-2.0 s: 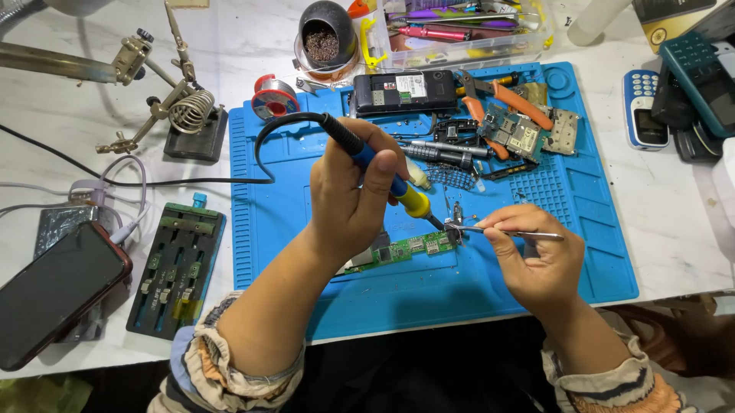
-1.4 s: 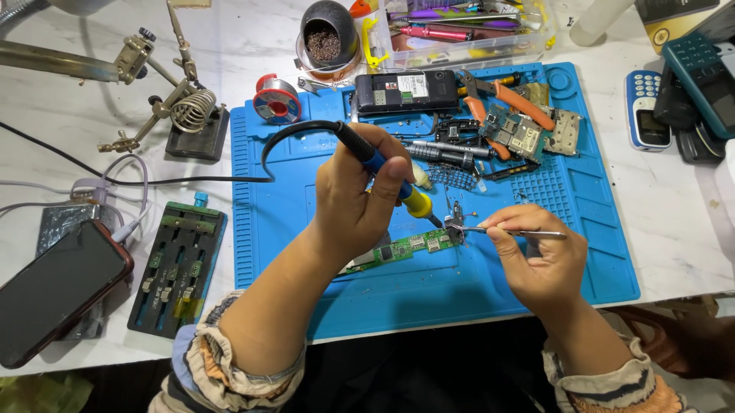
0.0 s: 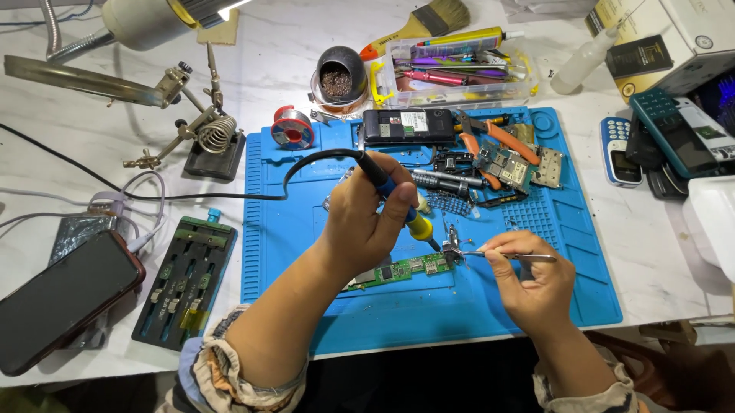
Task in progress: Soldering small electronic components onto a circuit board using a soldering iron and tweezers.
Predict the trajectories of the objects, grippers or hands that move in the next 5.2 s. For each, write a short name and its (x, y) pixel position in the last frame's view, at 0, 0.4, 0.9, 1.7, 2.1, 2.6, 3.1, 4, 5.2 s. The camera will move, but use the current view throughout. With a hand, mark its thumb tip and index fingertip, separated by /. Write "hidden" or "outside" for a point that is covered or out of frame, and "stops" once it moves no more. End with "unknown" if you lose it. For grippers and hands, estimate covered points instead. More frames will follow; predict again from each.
metal tweezers: (508, 255) (506, 254) (506, 256) (504, 257) (503, 259) (500, 259) (495, 257) (489, 259) (487, 260)
right hand: (485, 247)/(497, 258) (483, 247)/(494, 256) (485, 247)/(495, 257) (479, 250)/(493, 259) (480, 252)/(492, 261) (482, 253)/(491, 263) (472, 250)/(489, 258) (469, 248)/(482, 259) (465, 250)/(475, 259)

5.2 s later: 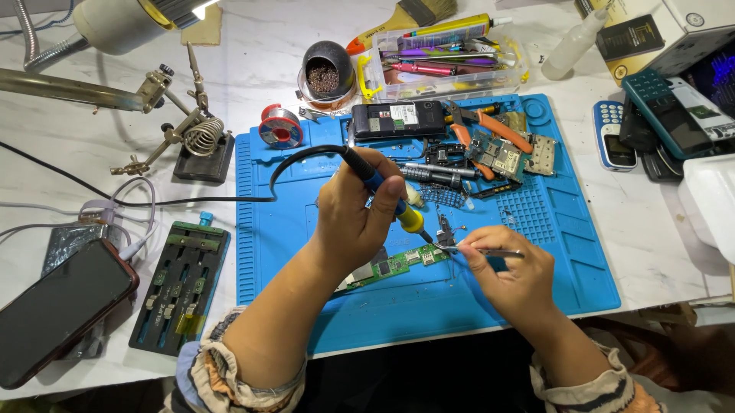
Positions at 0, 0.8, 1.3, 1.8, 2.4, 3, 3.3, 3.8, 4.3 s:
blue and yellow soldering iron: (392, 198) (383, 178) (385, 178) (382, 178) (383, 177) (384, 178) (382, 178) (383, 175) (392, 184)
metal tweezers: (482, 251) (499, 225) (507, 228) stops
left hand: (394, 177)/(393, 176) (371, 154)/(372, 156) (378, 154)/(376, 156) (379, 155)/(373, 155) (381, 152)/(375, 156) (384, 159)/(377, 156) (378, 156)/(372, 154) (378, 151)/(373, 155) (390, 162)/(386, 163)
right hand: (459, 242)/(470, 250) (486, 215)/(496, 227) (495, 216)/(506, 227) (495, 223)/(505, 226) stops

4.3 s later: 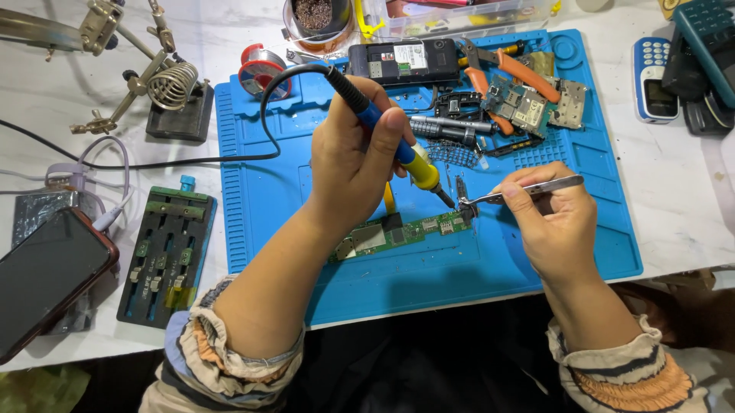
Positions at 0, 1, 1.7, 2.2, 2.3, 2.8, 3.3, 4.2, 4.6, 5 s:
blue and yellow soldering iron: (396, 143) (392, 138) (407, 160) (410, 166) (403, 161) (391, 137) (385, 129) stops
metal tweezers: (524, 190) (524, 193) (524, 194) (523, 193) (523, 193) (526, 204) (529, 205) (533, 213) stops
left hand: (395, 116)/(389, 116) (383, 107)/(380, 111) (409, 140)/(404, 134) (417, 159)/(413, 146) (412, 150)/(407, 143) (383, 109)/(382, 112) (369, 86)/(365, 96) (360, 78)/(362, 89) stops
right hand: (507, 184)/(519, 190) (507, 187)/(520, 193) (505, 185)/(517, 194) (508, 185)/(517, 190) (507, 186)/(518, 192) (505, 197)/(517, 202) (509, 201)/(521, 203) (513, 212)/(526, 211) stops

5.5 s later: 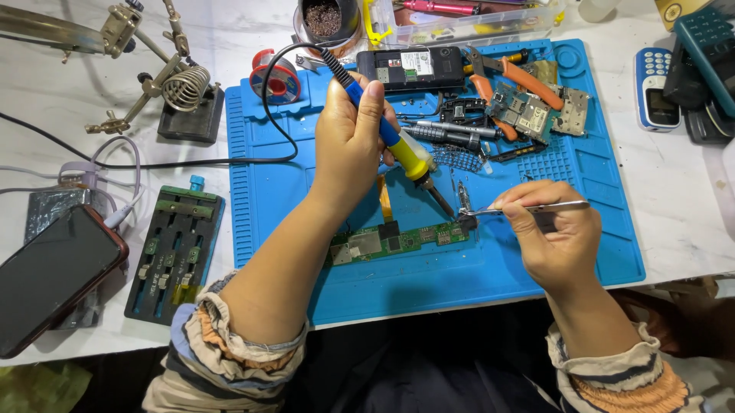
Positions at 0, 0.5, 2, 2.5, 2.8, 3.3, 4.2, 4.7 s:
metal tweezers: (526, 209) (510, 216) (517, 221) (513, 223) (516, 225) (515, 224) (509, 222) (514, 215)
right hand: (505, 202)/(514, 207) (491, 209)/(499, 216) (496, 212)/(501, 221) (492, 215)/(500, 223) (495, 217)/(503, 225) (496, 217)/(505, 225) (487, 218)/(499, 225) (492, 203)/(506, 217)

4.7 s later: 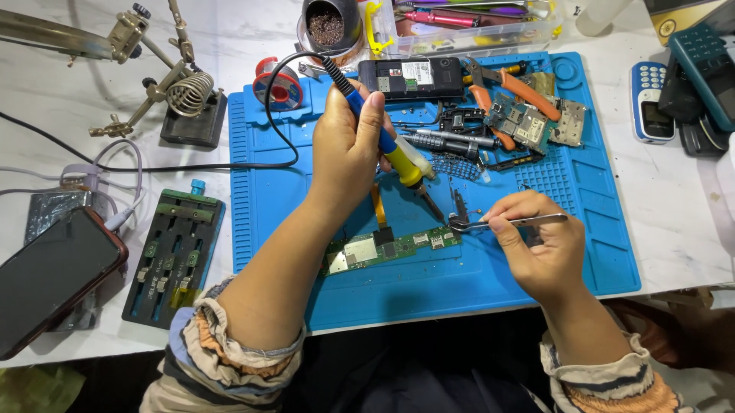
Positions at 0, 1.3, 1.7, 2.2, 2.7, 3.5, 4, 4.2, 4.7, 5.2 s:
blue and yellow soldering iron: (384, 139) (387, 140) (397, 162) (399, 169) (400, 173) (402, 171) (395, 171) (396, 171) (398, 167) (405, 176)
metal tweezers: (510, 223) (494, 235) (494, 233) (494, 238) (513, 246) (525, 256) (529, 252) (510, 241) (503, 229) (492, 236)
long green circuit board: (394, 248) (394, 248) (394, 248) (394, 248) (394, 248) (416, 249) (406, 246) stops
left hand: (374, 96)/(376, 104) (381, 102)/(385, 107) (400, 136)/(407, 139) (403, 142)/(411, 147) (398, 146)/(408, 145) (400, 146)/(400, 146) (398, 141)/(399, 145) (399, 141)/(403, 146) (397, 139)/(401, 139) (417, 151)/(417, 154)
right hand: (488, 210)/(502, 224) (476, 223)/(487, 236) (477, 223)/(484, 237) (476, 224)/(484, 239) (487, 236)/(497, 247) (500, 249)/(511, 253) (504, 240)/(516, 249) (486, 231)/(498, 239) (478, 220)/(488, 228) (472, 224)/(479, 236)

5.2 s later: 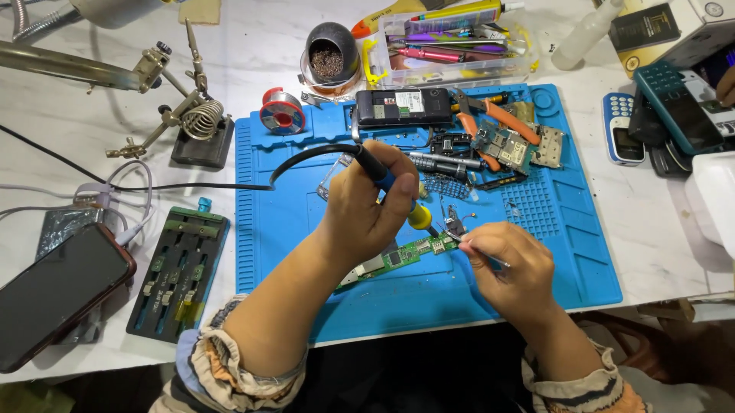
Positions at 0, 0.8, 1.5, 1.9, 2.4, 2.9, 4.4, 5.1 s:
metal tweezers: (480, 250) (529, 253) (491, 239) (471, 249) (497, 251) (519, 252) (464, 265) (499, 246)
right hand: (462, 239)/(468, 250) (507, 242)/(519, 242) (470, 229)/(482, 233) (461, 241)/(462, 250) (480, 240)/(486, 246) (496, 246)/(511, 250) (450, 246)/(451, 258) (479, 238)/(489, 243)

